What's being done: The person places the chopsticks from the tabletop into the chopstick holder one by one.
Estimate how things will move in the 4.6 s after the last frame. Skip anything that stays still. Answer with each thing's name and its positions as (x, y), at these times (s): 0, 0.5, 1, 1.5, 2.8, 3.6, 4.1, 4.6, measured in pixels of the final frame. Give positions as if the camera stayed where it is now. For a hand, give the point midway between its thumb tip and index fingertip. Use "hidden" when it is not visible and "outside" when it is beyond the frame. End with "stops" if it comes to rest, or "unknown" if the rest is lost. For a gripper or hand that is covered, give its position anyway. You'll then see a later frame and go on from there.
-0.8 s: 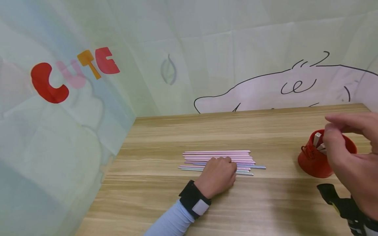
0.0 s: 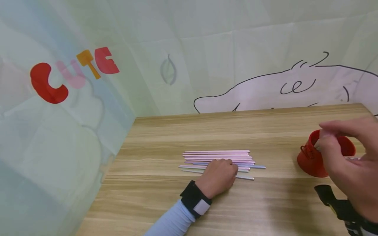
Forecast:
pale green chopstick: (217, 174) (227, 176) (236, 170) (244, 165) (287, 145) (308, 139) (322, 134) (311, 137)
left hand: (225, 172) (235, 173) (241, 167) (241, 162) (244, 163) (236, 168) (232, 168) (222, 168)
right hand: (314, 126) (279, 144) (258, 151) (250, 154) (296, 132) unknown

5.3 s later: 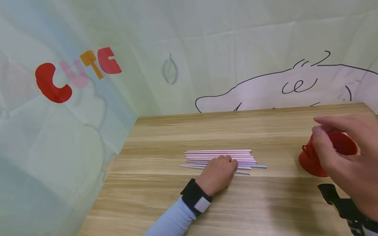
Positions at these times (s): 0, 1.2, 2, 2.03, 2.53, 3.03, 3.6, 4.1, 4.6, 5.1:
pale green chopstick: (216, 170) (230, 175) (243, 170) (243, 170) (249, 165) (259, 163) (295, 137) (313, 131) (334, 124) (312, 135)
left hand: (224, 168) (240, 174) (247, 167) (247, 167) (246, 162) (248, 164) (245, 162) (242, 165) (232, 169) (227, 171)
right hand: (306, 121) (292, 132) (265, 151) (263, 152) (252, 163) (262, 157) (309, 126) unknown

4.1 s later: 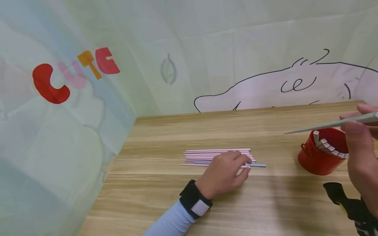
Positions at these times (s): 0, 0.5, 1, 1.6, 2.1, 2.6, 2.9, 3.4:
pale green chopstick: (312, 130) (333, 123) (311, 134) (312, 138) (313, 142) stops
pink chopstick: (215, 166) (215, 166) (215, 166) (215, 168) (214, 171) (224, 172) (232, 173) hidden
left hand: (241, 164) (231, 169) (227, 170) (226, 168) (226, 170) (236, 172) (245, 170) unknown

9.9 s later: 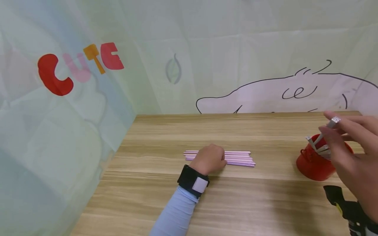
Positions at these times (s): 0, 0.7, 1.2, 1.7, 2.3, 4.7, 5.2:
blue chopstick: (322, 135) (312, 138) stops
purple chopstick: (222, 163) (222, 163) (222, 163) (225, 166) (242, 158) hidden hidden
left hand: (215, 161) (214, 162) (214, 163) (215, 164) (230, 158) (231, 153) (224, 159)
right hand: (317, 117) (306, 126) (305, 127) (295, 134) (283, 144) unknown

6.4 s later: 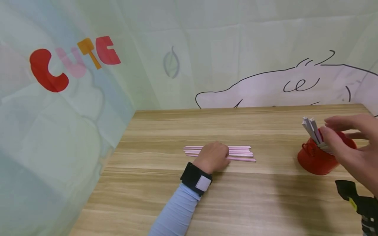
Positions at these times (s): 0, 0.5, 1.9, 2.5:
pink chopstick: (221, 158) (223, 162) (255, 151) (264, 151)
left hand: (218, 159) (217, 160) (245, 151) (251, 151)
right hand: (316, 124) (312, 127) (280, 140) (276, 148)

